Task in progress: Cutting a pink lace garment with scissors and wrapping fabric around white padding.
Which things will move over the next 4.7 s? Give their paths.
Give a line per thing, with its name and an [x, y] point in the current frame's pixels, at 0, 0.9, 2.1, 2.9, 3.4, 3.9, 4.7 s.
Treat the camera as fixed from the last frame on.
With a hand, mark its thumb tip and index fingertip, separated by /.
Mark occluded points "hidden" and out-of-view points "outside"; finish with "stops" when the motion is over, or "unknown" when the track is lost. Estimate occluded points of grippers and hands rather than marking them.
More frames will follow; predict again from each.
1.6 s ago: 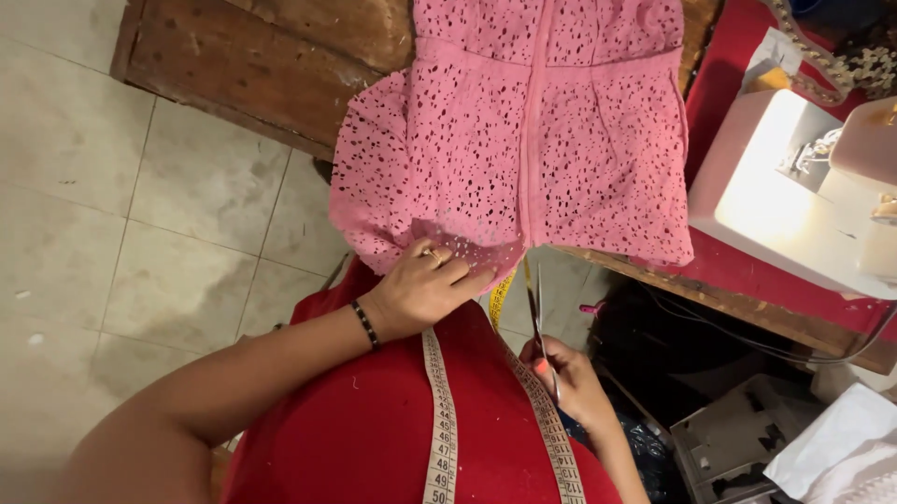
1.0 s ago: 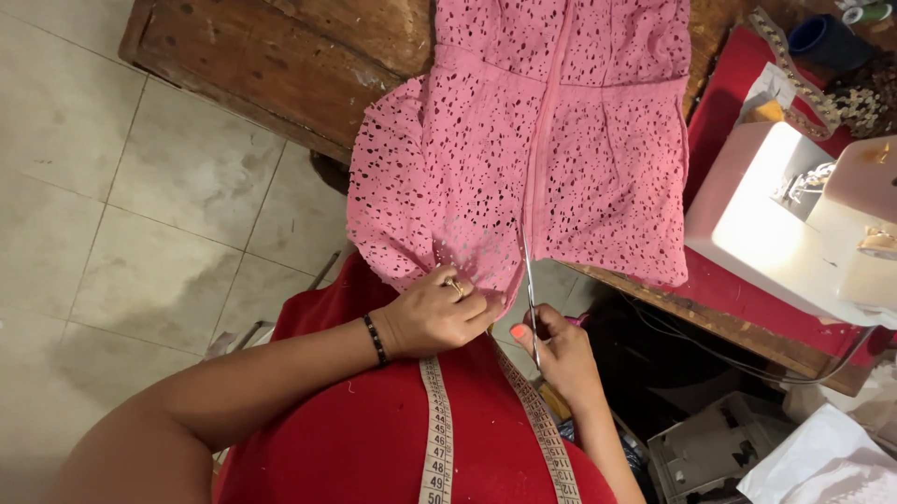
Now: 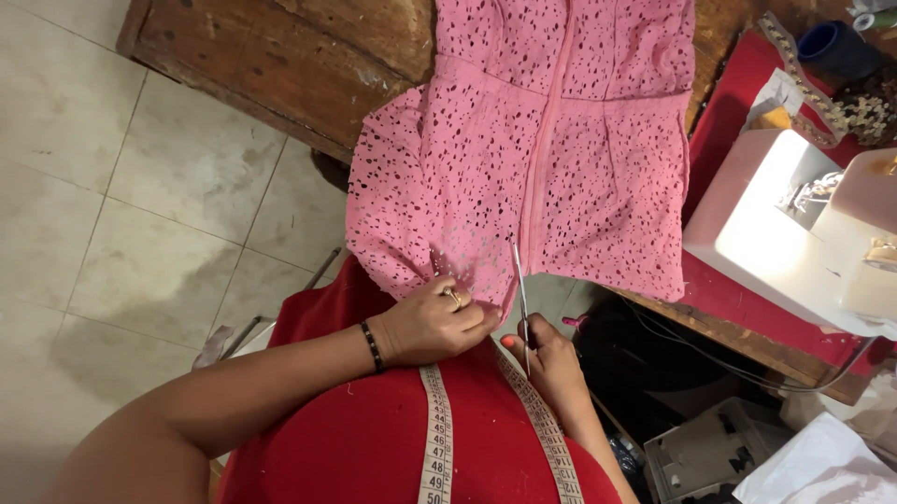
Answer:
pink lace garment: [533, 151] [537, 135] [539, 129] [534, 129] [531, 142] stops
metal scissors: [524, 308] [516, 302] [523, 256] [530, 265] [533, 241] [531, 223] [532, 201]
left hand: [486, 314]/[496, 312] [480, 317]/[492, 317] [462, 336]/[472, 335] [452, 332]/[461, 332] [445, 336]/[474, 341] [441, 315]/[458, 320] [450, 308]/[454, 308]
right hand: [503, 338]/[533, 345] [499, 325]/[504, 333] [506, 281]/[509, 299] [515, 289]/[518, 311] [518, 265]/[510, 278] [515, 254]/[513, 265] [515, 224]/[511, 255]

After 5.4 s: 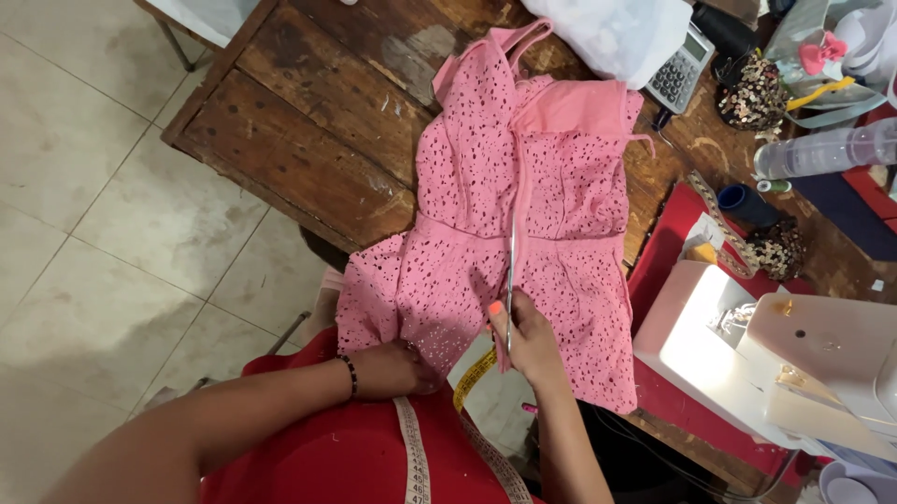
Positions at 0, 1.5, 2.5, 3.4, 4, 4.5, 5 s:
pink lace garment: [505, 241] [541, 200] [543, 188] [558, 165] [538, 163] [524, 168] [514, 159]
metal scissors: [510, 287] [519, 296] [513, 297] [519, 249] [541, 220] [550, 185] [559, 136]
left hand: [423, 385]/[433, 389] [557, 106]/[537, 107] [552, 100]/[522, 60] [558, 78]/[518, 35] [562, 59]/[518, 40] [539, 57]/[537, 64] [544, 48]/[546, 56]
right hand: [486, 303]/[492, 322] [502, 319]/[500, 338] [488, 320]/[496, 324] [499, 270]/[505, 291] [519, 248]/[528, 272] [528, 220]/[523, 238] [548, 160]/[533, 192]

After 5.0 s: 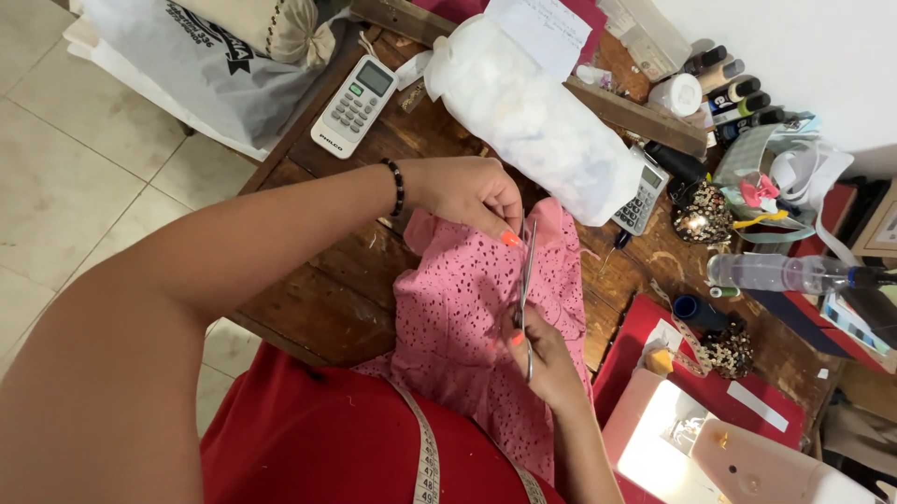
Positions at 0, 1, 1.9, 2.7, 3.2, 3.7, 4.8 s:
pink lace garment: [484, 329] [487, 319] [489, 322] [500, 333] [515, 372] [455, 378] [392, 285]
metal scissors: [526, 297] [524, 286] [540, 289] [477, 442] [594, 487] [377, 431] [618, 347]
left hand: [510, 239]/[514, 238] [514, 240]/[517, 242] [490, 243]/[494, 244] [502, 208]/[482, 210] [468, 223]/[475, 221] [474, 246]/[493, 223] [251, 328]/[232, 358]
right hand: [514, 326]/[503, 339] [498, 306]/[500, 320] [509, 322]/[506, 328] [437, 453]/[444, 456] [569, 468]/[573, 487] [326, 502]/[328, 465] [592, 364]/[601, 354]

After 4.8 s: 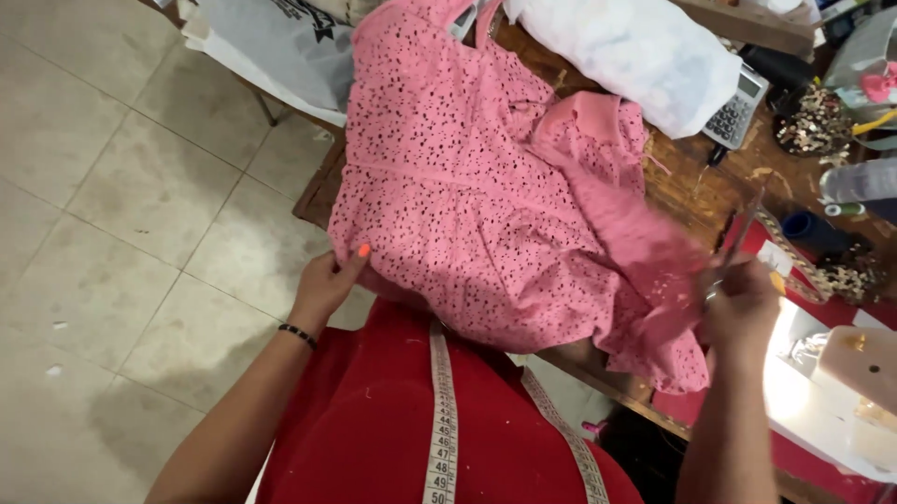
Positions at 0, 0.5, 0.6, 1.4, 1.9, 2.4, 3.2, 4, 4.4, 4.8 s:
pink lace garment: [491, 203] [523, 219] [526, 222] [524, 214] [570, 161] [550, 173] [550, 173] [567, 173] [584, 165] [563, 181]
metal scissors: [732, 252] [889, 201] [856, 228] [696, 206] outside [533, 314] [451, 288] [491, 259] [705, 335] [571, 345]
left hand: [369, 246]/[352, 277] [278, 228]/[271, 249] [290, 233]/[278, 243] [375, 148]/[369, 142] outside [441, 293]/[454, 267] [418, 260]/[424, 256] [446, 235]/[452, 225] [383, 236]/[385, 239] [379, 254]/[387, 248]
right hand: [702, 275]/[713, 262] [892, 256]/[894, 229] [864, 272]/[865, 248] [694, 235]/[705, 219] [894, 161]/outside [511, 327]/[532, 308] [438, 275]/[467, 256] [482, 231]/[508, 235] [714, 332]/[714, 320] [590, 340]/[602, 321]

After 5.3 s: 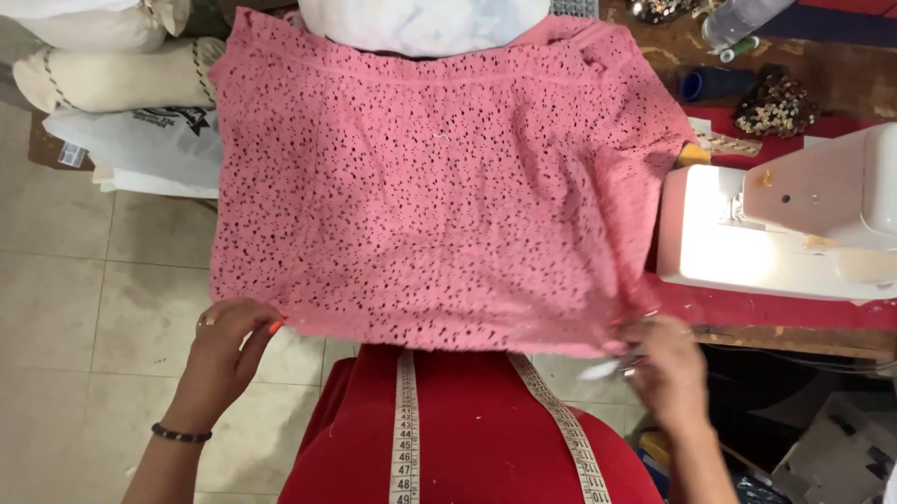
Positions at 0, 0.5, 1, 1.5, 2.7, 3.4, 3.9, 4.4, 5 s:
pink lace garment: [442, 189] [447, 191] [432, 197] [429, 192] [430, 197] [413, 204] [389, 164] [417, 157] [417, 157]
metal scissors: [617, 367] [581, 324] [618, 263] [663, 367] [593, 326] [644, 102] [639, 51] [639, 69] [638, 105]
white padding roll: [423, 22] [423, 22] [423, 22] [423, 22] [423, 22] [423, 22] [423, 22] outside [442, 231]
left hand: [277, 321]/[282, 319] [296, 324]/[297, 314] [324, 213]/[310, 181] [326, 172]/[333, 149] [382, 348]/[368, 265] [402, 198]/[401, 150] [385, 103]/[376, 80] outside [362, 282]/[309, 219]
right hand: [618, 360]/[613, 338] [576, 338]/[591, 329] [616, 254]/[624, 248] [630, 357]/[648, 356] [584, 324]/[599, 312] [616, 139]/[642, 132] [622, 62]/[644, 76] outside [561, 280]/[589, 249]

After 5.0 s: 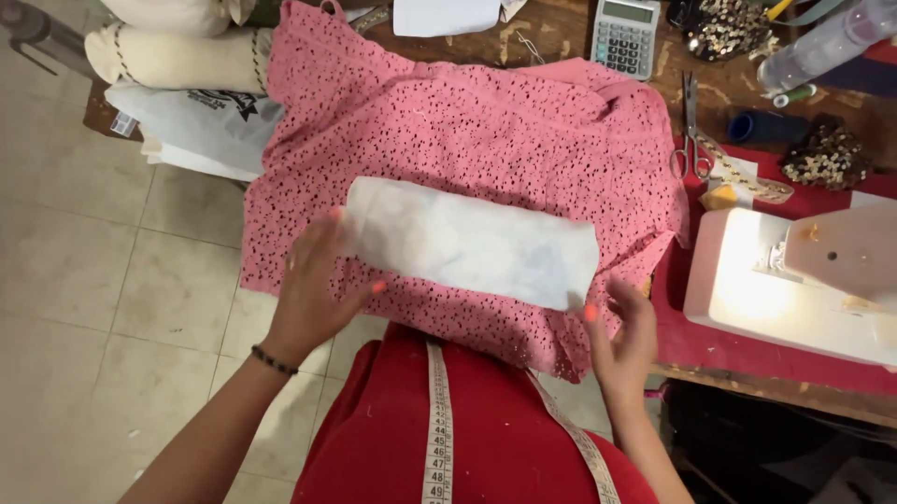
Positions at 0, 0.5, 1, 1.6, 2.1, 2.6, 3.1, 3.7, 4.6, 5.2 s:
pink lace garment: [462, 168] [462, 168] [462, 168] [476, 187] [400, 158] [403, 138] [468, 182] [456, 215] [467, 205] [467, 173]
white padding roll: [471, 242] [469, 244] [432, 244] [273, 329] [483, 332] [477, 303] [477, 303] [477, 303] [508, 268] [517, 229]
left hand: [385, 282]/[343, 214] [381, 333]/[384, 297] [309, 240]/[303, 174] [125, 374]/[153, 322] [386, 309]/[383, 289] [404, 204]/[368, 155] [307, 261]/[307, 282] [388, 371]/[387, 336] [402, 301]/[397, 217] [385, 200]/[384, 172]
right hand: [584, 306]/[615, 279] [578, 247]/[612, 221] [579, 243]/[625, 180] [521, 330]/[493, 325] [529, 182]/[542, 114] [571, 148]/[559, 106] [881, 264]/[844, 254] [615, 365]/[609, 347] [590, 321]/[616, 208] [612, 242]/[637, 192]

